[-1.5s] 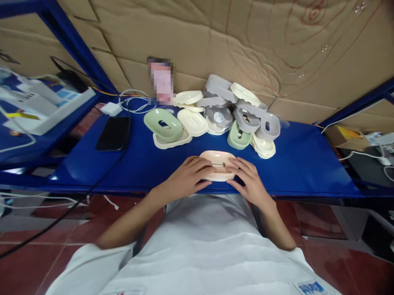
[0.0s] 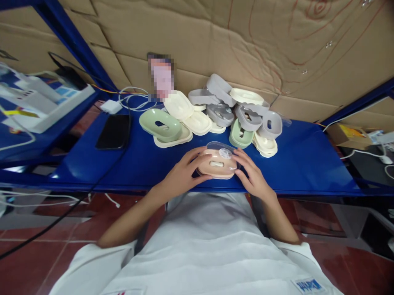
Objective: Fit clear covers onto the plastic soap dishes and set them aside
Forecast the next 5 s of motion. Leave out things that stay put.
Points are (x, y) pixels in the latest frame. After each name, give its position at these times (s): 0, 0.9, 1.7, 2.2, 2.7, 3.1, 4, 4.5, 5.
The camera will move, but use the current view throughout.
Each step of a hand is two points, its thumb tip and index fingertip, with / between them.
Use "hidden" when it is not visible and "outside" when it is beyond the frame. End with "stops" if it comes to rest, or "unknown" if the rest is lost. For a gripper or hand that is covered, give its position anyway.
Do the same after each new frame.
pink soap dish: (217, 165) (215, 163) (215, 155) (213, 154) (213, 156) (229, 162) (301, 152) stops
clear plastic cover: (220, 152) (216, 159) (216, 153) (213, 150) (214, 152) (230, 159) (304, 150) stops
green slotted soap dish: (160, 124) (160, 124) (160, 124) (160, 124) (160, 124) (160, 124) (172, 143) (227, 150) (216, 159)
cream soap dish base: (174, 138) (174, 138) (174, 138) (174, 138) (174, 138) (174, 138) (192, 142) (193, 149) (215, 171)
left hand: (210, 176)/(212, 157) (209, 173)/(208, 165) (207, 169)/(212, 160) (205, 164)/(206, 153) (205, 165)/(206, 154) (206, 169)/(209, 153) (190, 156)/(193, 151) (200, 165)/(197, 154) (202, 171)/(211, 165)
right hand: (236, 173)/(230, 157) (227, 178)/(225, 159) (229, 171)/(224, 153) (226, 167)/(220, 150) (225, 171)/(221, 154) (239, 177)/(238, 161) (281, 161)/(297, 146) (236, 170)/(232, 158) (229, 178)/(226, 166)

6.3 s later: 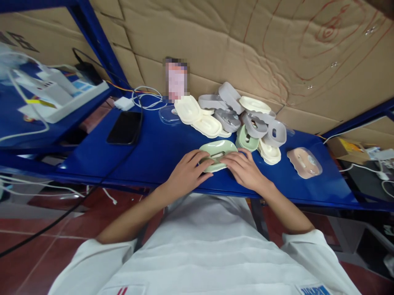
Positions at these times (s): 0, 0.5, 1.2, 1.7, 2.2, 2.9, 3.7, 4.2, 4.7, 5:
green slotted soap dish: (218, 154) (216, 158) (215, 157) (217, 161) (224, 167) (227, 167) (308, 140) (308, 143) (309, 146) (309, 146)
clear plastic cover: hidden hidden (229, 118) (235, 151) (225, 163) (228, 163) (310, 139) (310, 141) (311, 144) (311, 144)
cream soap dish base: (207, 125) (207, 125) (207, 125) (207, 125) (207, 125) (207, 125) (208, 153) (209, 155) (201, 162) (207, 165)
green slotted soap dish: (247, 139) (247, 139) (247, 139) (247, 139) (247, 139) (247, 139) (247, 139) (247, 139) (248, 142) (249, 149)
left hand: (211, 173)/(213, 163) (212, 172)/(210, 169) (209, 169)/(209, 166) (207, 171)/(212, 154) (210, 177)/(220, 165) (212, 179)/(221, 167) (209, 177)/(218, 175) (196, 167)/(205, 168) (210, 178)/(217, 178) (210, 179)/(218, 178)
right hand: (230, 166)/(217, 162) (227, 150)/(222, 144) (236, 126)/(239, 121) (245, 166)/(241, 153) (232, 183)/(231, 165) (234, 184)/(233, 164) (304, 146)/(318, 141) (311, 143)/(316, 145) (242, 156)/(248, 142) (254, 166)/(248, 158)

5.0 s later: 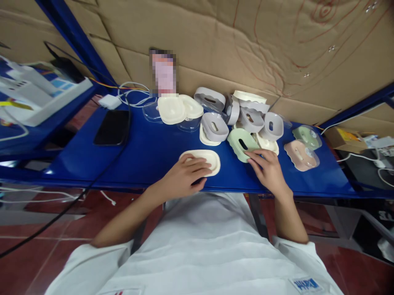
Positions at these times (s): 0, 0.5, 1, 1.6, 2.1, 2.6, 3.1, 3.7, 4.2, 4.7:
cream soap dish base: (201, 162) (211, 172) (214, 170) (213, 170) hidden hidden hidden hidden hidden hidden
green slotted soap dish: (243, 144) (212, 158) (211, 157) (211, 157) (211, 160) (214, 161) (217, 162) (340, 168) (322, 162) (324, 167)
clear plastic cover: (209, 102) (209, 102) (209, 102) (209, 100) (214, 155) (214, 156) (218, 157) (344, 165) (324, 160) (327, 164)
left hand: (205, 176)/(213, 174) (207, 173)/(208, 162) (206, 170)/(207, 164) (206, 170)/(208, 164) (205, 170)/(208, 145) (204, 171)/(207, 153) (205, 173)/(210, 156) (206, 174)/(211, 163) (205, 172)/(214, 155) (205, 171)/(211, 150)
right hand: (250, 161)/(244, 153) (226, 174)/(218, 164) (234, 155)/(225, 146) (216, 106)/(214, 106) (229, 175)/(223, 158) (227, 172)/(214, 163) (224, 175)/(217, 158) (317, 174)/(357, 172) (321, 160)/(336, 157) (211, 149)/(208, 140)

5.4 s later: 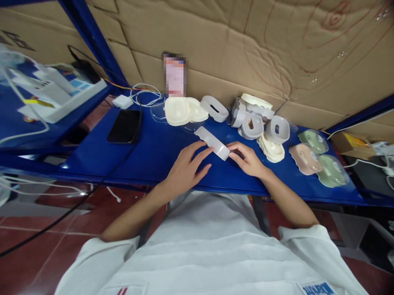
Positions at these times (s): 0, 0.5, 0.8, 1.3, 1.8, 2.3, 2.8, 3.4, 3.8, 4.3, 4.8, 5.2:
gray slotted soap dish: (212, 143) (210, 149) (222, 137) (222, 136) (228, 136) (228, 136) (229, 135) (211, 156) (207, 157) (209, 159) (213, 165) (214, 166)
cream soap dish base: (214, 150) (214, 152) (214, 154) (221, 167) (196, 167) (177, 161) (202, 158) (208, 170) (208, 171) (209, 172) hidden hidden
clear plastic cover: (193, 127) (193, 127) (193, 127) (193, 127) (192, 132) (219, 158) (251, 160) (251, 160) (251, 160) (252, 161) (215, 160) (216, 161)
left hand: (208, 164)/(214, 149) (206, 165)/(211, 165) (213, 175)/(215, 175) (216, 180)/(213, 180) (186, 179)/(191, 179) (170, 174)/(170, 172) (194, 171)/(198, 169) (196, 170)/(202, 163) (198, 170)/(198, 164) (198, 173)/(199, 168) (205, 178)/(204, 153) (205, 179)/(206, 156)
right hand: (230, 155)/(225, 152) (218, 163)/(212, 153) (228, 151)/(221, 144) (241, 145)/(230, 140) (185, 147)/(185, 129) (222, 174)/(218, 164) (240, 149)/(236, 139) (223, 171)/(212, 166) (222, 171)/(208, 166) (251, 173)/(255, 155) (217, 181)/(211, 164) (219, 181)/(214, 160)

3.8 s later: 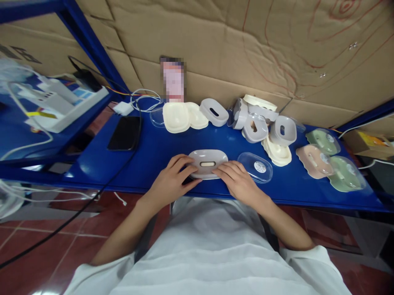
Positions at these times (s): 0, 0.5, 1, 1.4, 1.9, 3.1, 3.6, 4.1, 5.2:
gray slotted soap dish: (207, 163) (209, 166) (213, 173) (214, 173) (305, 161) (343, 149) stops
clear plastic cover: (255, 167) (255, 167) (214, 169) (215, 169) (307, 158) (345, 146) stops
cream soap dish base: (176, 117) (176, 117) (176, 117) (176, 117) (176, 117) (187, 128) (222, 151) (223, 152) (225, 162)
gray slotted soap dish: (214, 112) (214, 112) (214, 112) (214, 112) (214, 112) (214, 112) (214, 112) (216, 114) (228, 150)
cream soap dish base: (198, 116) (198, 116) (198, 116) (198, 116) (198, 116) (198, 116) (197, 116) (202, 136) (202, 136)
left hand: (198, 177)/(198, 170) (199, 180)/(200, 174) (206, 185)/(204, 159) (206, 185)/(206, 162) (204, 185)/(207, 162) (197, 147)/(201, 139) (189, 123)/(199, 119) (206, 119)/(216, 112) (221, 163)/(224, 157)
right hand: (224, 177)/(209, 172) (255, 178)/(259, 159) (218, 188)/(212, 170) (221, 187)/(215, 166) (299, 175)/(326, 158) (275, 139)/(273, 127) (226, 168)/(221, 157) (230, 166)/(225, 160) (228, 167)/(223, 154)

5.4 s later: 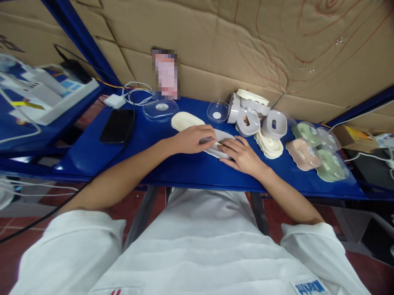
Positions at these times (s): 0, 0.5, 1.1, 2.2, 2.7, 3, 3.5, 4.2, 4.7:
gray slotted soap dish: (219, 143) (218, 142) (219, 145) (218, 144) (222, 140) (218, 133) (210, 114) stops
clear plastic cover: (218, 111) (219, 111) (224, 130) (218, 139) (222, 135) (218, 128) (210, 109) stops
cream soap dish base: (187, 122) (187, 122) (187, 122) (187, 122) (187, 122) (186, 130) (214, 145) (215, 145) (212, 153)
gray slotted soap dish: (234, 108) (234, 108) (234, 108) (234, 108) (234, 108) (234, 108) (234, 107) (231, 134) (211, 141)
left hand: (215, 142)/(215, 144) (210, 121)/(212, 120) (213, 125)/(217, 111) (214, 153)/(222, 126) (213, 148)/(219, 121) (201, 145)/(199, 136) (206, 132)/(213, 133) (210, 157)/(217, 151) (201, 152)/(213, 135)
right hand: (221, 160)/(215, 148) (220, 160)/(216, 150) (224, 154)/(224, 131) (227, 153)/(217, 140) (224, 148)/(224, 129) (224, 146)/(218, 135) (229, 115)/(241, 101) (227, 148)/(225, 130) (223, 155)/(210, 144)

